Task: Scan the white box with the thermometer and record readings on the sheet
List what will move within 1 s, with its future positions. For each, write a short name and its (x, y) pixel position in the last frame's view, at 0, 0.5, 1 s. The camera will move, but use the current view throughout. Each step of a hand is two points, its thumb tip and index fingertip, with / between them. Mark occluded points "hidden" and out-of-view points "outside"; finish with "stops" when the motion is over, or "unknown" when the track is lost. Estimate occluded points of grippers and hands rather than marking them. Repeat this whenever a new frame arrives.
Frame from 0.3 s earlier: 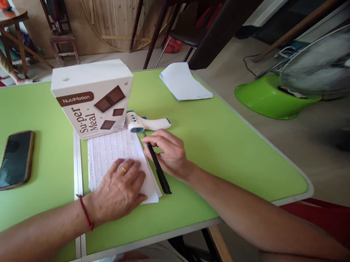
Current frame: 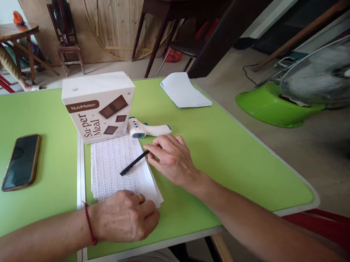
black pen: (138, 159) (127, 147) (127, 147)
left hand: (152, 216)/(148, 217) (149, 213)/(158, 212) (151, 208)/(152, 198)
right hand: (151, 148)/(146, 149) (138, 158)/(139, 156) (137, 170)/(137, 168)

